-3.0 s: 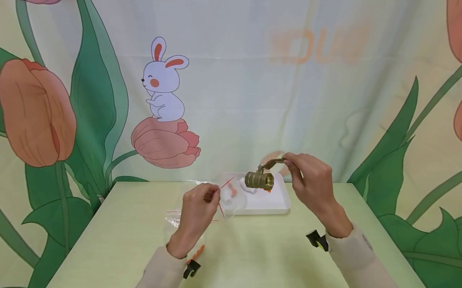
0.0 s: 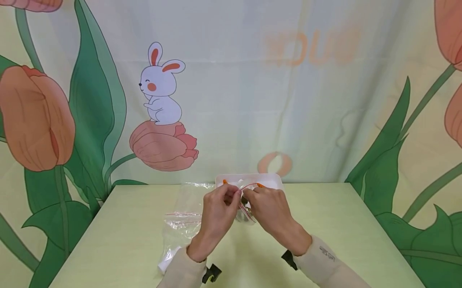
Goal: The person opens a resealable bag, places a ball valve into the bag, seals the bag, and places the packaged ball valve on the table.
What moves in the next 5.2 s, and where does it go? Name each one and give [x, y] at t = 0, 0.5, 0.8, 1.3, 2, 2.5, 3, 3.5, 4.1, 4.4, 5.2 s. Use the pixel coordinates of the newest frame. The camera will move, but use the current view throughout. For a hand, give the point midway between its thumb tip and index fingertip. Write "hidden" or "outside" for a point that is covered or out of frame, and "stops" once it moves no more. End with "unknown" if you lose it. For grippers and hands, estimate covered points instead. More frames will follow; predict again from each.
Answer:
brass ball valve with lever handle: [246, 208] [241, 223] [233, 231] [235, 225] [232, 220] [232, 222] [236, 225] [245, 228] [255, 226] [260, 228] [256, 232]
clear resealable bag with red strip: [242, 208] [238, 211] [236, 216] [238, 213] [239, 207] [238, 208] [240, 210] [244, 213] [247, 213] [250, 215] [248, 218]
left hand: [234, 187] [232, 185] [230, 185] [230, 182] [224, 178] [225, 178] [225, 181] [225, 186] [223, 186] [225, 184] [245, 187]
right hand: [243, 192] [246, 196] [241, 195] [245, 193] [246, 202] [243, 197] [246, 195] [250, 191] stops

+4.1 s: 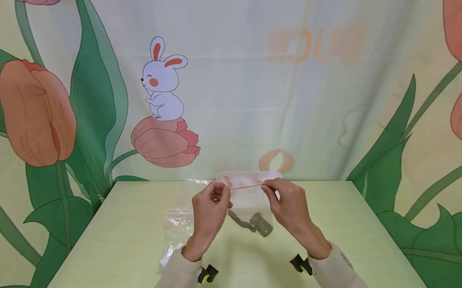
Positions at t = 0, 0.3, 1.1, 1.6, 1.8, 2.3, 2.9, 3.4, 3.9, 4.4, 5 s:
brass ball valve with lever handle: [258, 224] [262, 226] [258, 229] [256, 231] [257, 231] [258, 233] stops
clear resealable bag with red strip: [249, 210] [252, 213] [250, 215] [247, 217] [248, 217] [248, 219] [247, 218] [248, 217] [250, 220] stops
left hand: [225, 184] [227, 182] [248, 185] [248, 189] [249, 189] [242, 191] [238, 191] [233, 191] [238, 193] [237, 194] [232, 196]

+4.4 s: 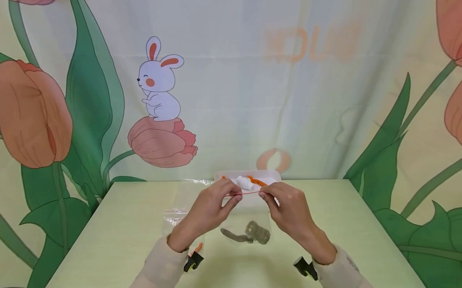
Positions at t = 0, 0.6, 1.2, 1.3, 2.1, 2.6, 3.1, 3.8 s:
brass ball valve with lever handle: [254, 234] [257, 232] [259, 232] [261, 232] stops
left hand: [234, 193] [229, 194] [224, 196] [223, 196] [223, 196] [221, 198] [231, 197] [230, 197]
right hand: [252, 189] [253, 189] [257, 188] [257, 188] [262, 187] [265, 187] [263, 188] [261, 190]

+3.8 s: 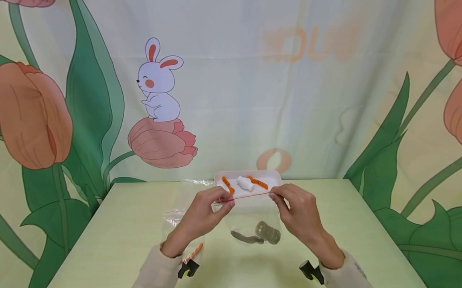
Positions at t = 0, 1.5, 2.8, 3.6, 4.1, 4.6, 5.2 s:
brass ball valve with lever handle: [264, 234] [255, 242] [240, 273] [239, 261] stops
clear resealable bag with red strip: [251, 220] [248, 230] [235, 254] [234, 242] stops
left hand: [229, 197] [218, 208] [207, 222] [209, 210] [209, 207] [210, 200] [205, 188]
right hand: [261, 190] [265, 202] [252, 219] [246, 204] [244, 201] [240, 193] [242, 195]

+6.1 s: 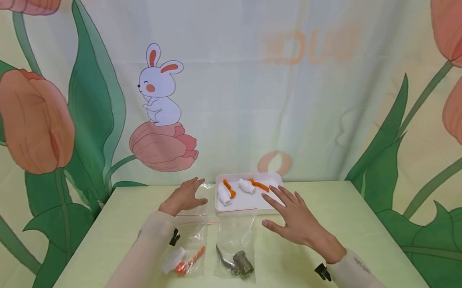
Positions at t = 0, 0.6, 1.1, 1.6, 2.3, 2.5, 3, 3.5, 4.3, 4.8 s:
clear resealable bag with red strip: [198, 199] [198, 199] [198, 199] [197, 197] [200, 193] [200, 189] [199, 176] [204, 163] [218, 166] [223, 170]
left hand: [203, 185] [205, 192] [206, 197] [205, 200] [198, 187] [198, 181] [198, 170] [202, 161] [212, 160] [219, 163]

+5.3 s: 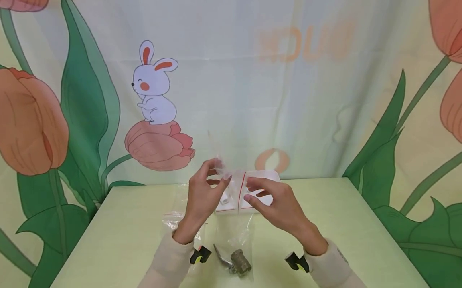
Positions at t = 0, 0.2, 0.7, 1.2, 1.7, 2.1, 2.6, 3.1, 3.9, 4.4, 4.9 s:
clear resealable bag with red strip: [226, 178] [229, 180] [232, 183] [235, 186] [235, 187] stops
left hand: [222, 166] [224, 169] [226, 171] [223, 176] [237, 188] [239, 190] [236, 190] [230, 189] [215, 188] stops
right hand: [239, 184] [239, 187] [243, 188] [244, 186] [242, 188] [241, 190] [240, 192] [243, 192] [252, 188] [254, 188] [250, 190]

